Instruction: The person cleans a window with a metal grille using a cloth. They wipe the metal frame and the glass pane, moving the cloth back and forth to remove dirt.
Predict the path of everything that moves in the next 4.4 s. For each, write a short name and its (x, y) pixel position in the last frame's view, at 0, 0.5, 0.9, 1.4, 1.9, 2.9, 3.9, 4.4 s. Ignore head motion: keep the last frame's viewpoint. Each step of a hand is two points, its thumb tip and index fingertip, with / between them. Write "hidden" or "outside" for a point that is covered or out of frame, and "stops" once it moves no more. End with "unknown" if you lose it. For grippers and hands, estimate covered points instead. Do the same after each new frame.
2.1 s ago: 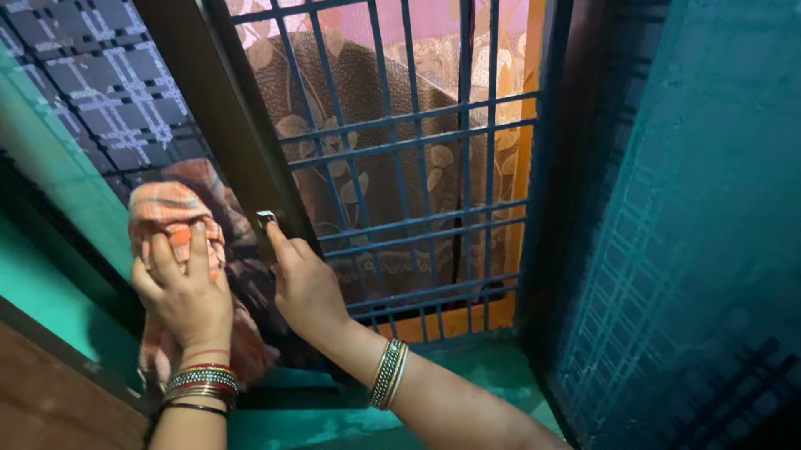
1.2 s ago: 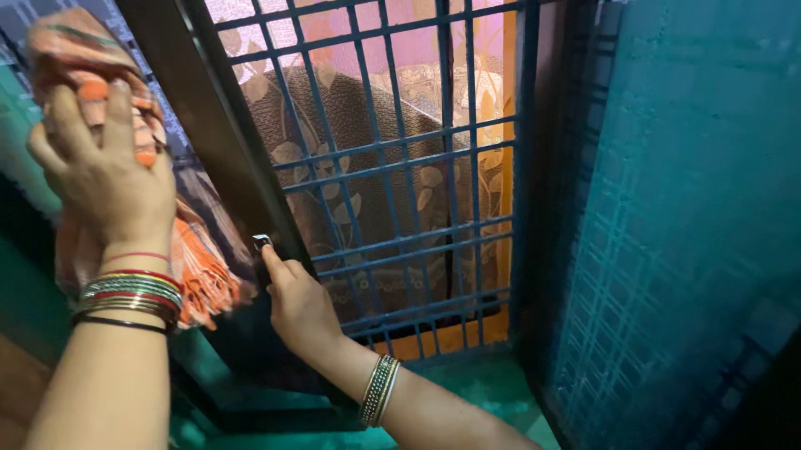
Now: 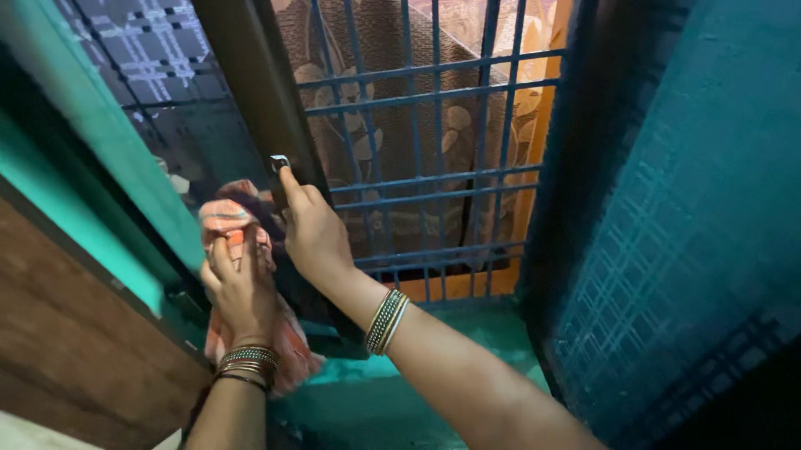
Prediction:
orange checked cloth: (248, 281) (120, 200) (124, 161) (152, 210) (223, 281) (86, 69) (166, 217) (106, 52)
left hand: (261, 258)/(255, 234) (121, 186)/(70, 143) (132, 137)/(90, 83) (149, 177)/(104, 134) (198, 240)/(152, 217) (103, 32)/outside (143, 173)/(79, 139) (154, 19)/outside

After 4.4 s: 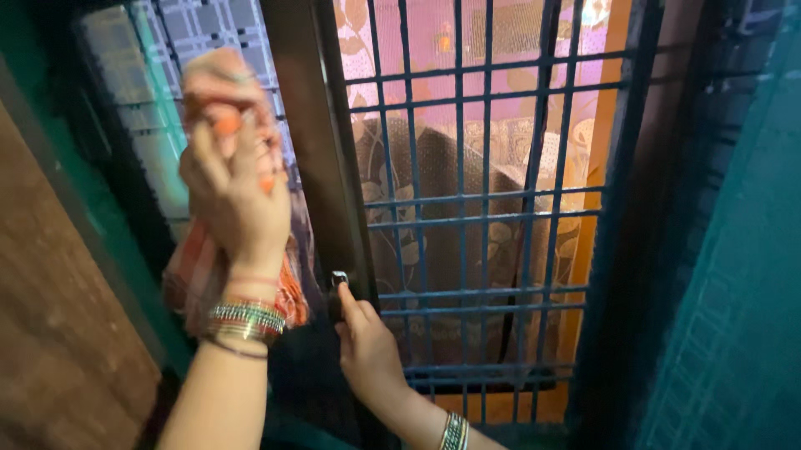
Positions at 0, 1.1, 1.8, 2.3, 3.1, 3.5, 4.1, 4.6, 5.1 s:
orange checked cloth: (233, 188) (186, 194) (236, 328) (264, 328) (259, 297) (261, 353) (277, 379) (285, 294) (239, 331)
left hand: (272, 163)/(251, 123) (179, 148)/(153, 116) (233, 290)/(199, 262) (282, 305)/(259, 270) (262, 254)/(227, 214) (252, 303)/(207, 273) (289, 339)/(258, 306) (306, 299)/(307, 258) (232, 291)/(195, 258)
right hand: (341, 326)/(343, 284) (343, 324)/(346, 277) (343, 324)/(345, 279) (341, 325)/(343, 283) (342, 327)/(346, 282) (329, 337)/(345, 285) (342, 327)/(344, 283) stops

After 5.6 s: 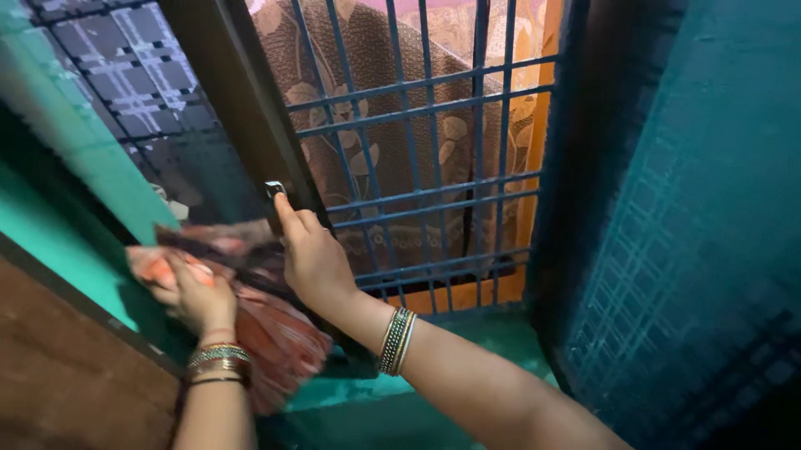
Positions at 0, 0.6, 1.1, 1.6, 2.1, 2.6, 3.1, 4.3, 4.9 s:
orange checked cloth: (238, 319) (248, 267) (216, 259) (197, 279) (272, 334) (306, 365) (265, 303) (256, 315) (162, 191)
left hand: (226, 278)/(171, 251) (278, 257)/(261, 227) (228, 240)/(190, 207) (179, 247)/(123, 214) (249, 288)/(196, 274) (289, 296)/(247, 284) (289, 280)/(267, 251) (256, 285)/(235, 256) (184, 204)/(172, 155)
right hand: (290, 239)/(281, 195) (285, 241)/(280, 194) (287, 238)/(280, 194) (286, 241)/(277, 195) (285, 241)/(278, 195) (286, 260)/(273, 204) (274, 251)/(277, 199) (282, 245)/(275, 197) (284, 245)/(276, 198)

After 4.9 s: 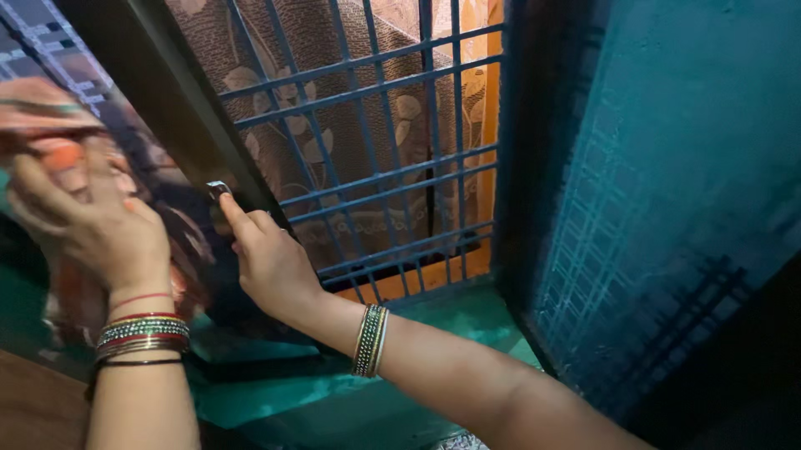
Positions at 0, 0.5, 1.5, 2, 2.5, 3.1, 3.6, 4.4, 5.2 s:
orange checked cloth: (88, 200) (166, 309) (215, 298) (221, 308) (160, 264) (184, 283) (124, 239) (305, 375) (190, 260)
left hand: (117, 212)/(92, 158) (130, 275)/(72, 246) (248, 261)/(199, 237) (211, 260)/(168, 239) (174, 234)/(131, 217) (179, 258)/(136, 230) (128, 240)/(80, 195) (263, 323)/(251, 325) (234, 249)/(199, 223)
right hand: (240, 244)/(224, 194) (235, 253)/(226, 196) (229, 258)/(222, 199) (234, 259)/(220, 201) (238, 250)/(222, 196) (233, 258)/(222, 198) (238, 248)/(222, 194) stops

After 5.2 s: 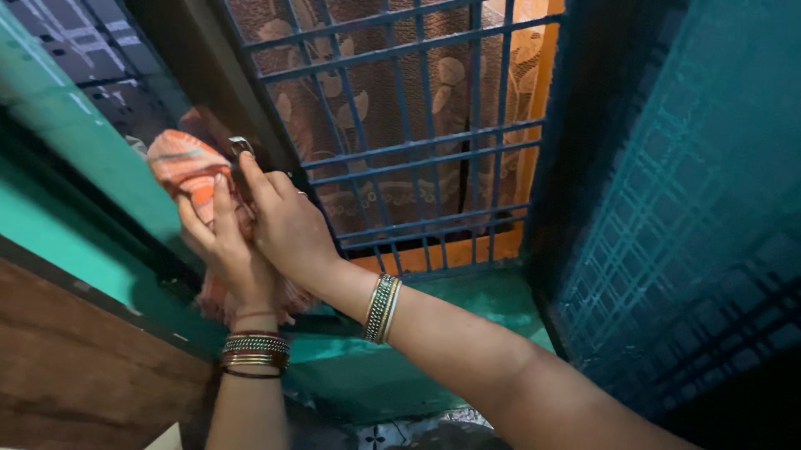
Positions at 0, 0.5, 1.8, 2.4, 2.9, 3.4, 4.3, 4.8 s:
orange checked cloth: (213, 215) (274, 297) (291, 202) (274, 231) (268, 219) (328, 246) (352, 298) (358, 309)
left hand: (256, 209)/(223, 180) (276, 264)/(246, 234) (201, 189)/(234, 156) (174, 208)/(217, 196) (154, 186)/(213, 163) (244, 179)/(252, 190) stops
right hand: (253, 211)/(245, 151) (255, 222)/(243, 157) (278, 221)/(261, 150) (274, 252)/(231, 207) (270, 231)/(238, 178) (308, 268)/(271, 251) (314, 328)/(285, 299) (320, 334)/(296, 324)

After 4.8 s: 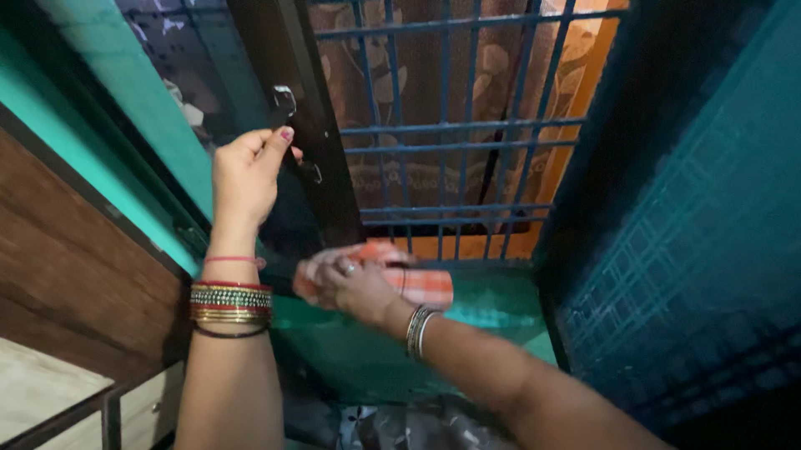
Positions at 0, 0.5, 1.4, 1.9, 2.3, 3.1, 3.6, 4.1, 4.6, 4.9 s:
orange checked cloth: (372, 279) (337, 253) (266, 205) (267, 225) (263, 226) outside outside (299, 100) (319, 143) (299, 83)
left hand: (287, 129)/(293, 142) (286, 129)/(294, 142) (232, 242)/(199, 226) (244, 243)/(196, 221) (231, 251)/(182, 230) (244, 181)/(148, 139) (277, 166)/(193, 111) (295, 155)/(223, 96) (328, 153)/(259, 97) (325, 144)/(254, 90)
right hand: (332, 297)/(310, 284) (291, 260)/(265, 242) (234, 209)/(224, 176) (220, 223)/(195, 197) (230, 232)/(205, 214) outside outside (290, 92)/(284, 10) (313, 143)/(318, 75) (294, 99)/(300, 18)

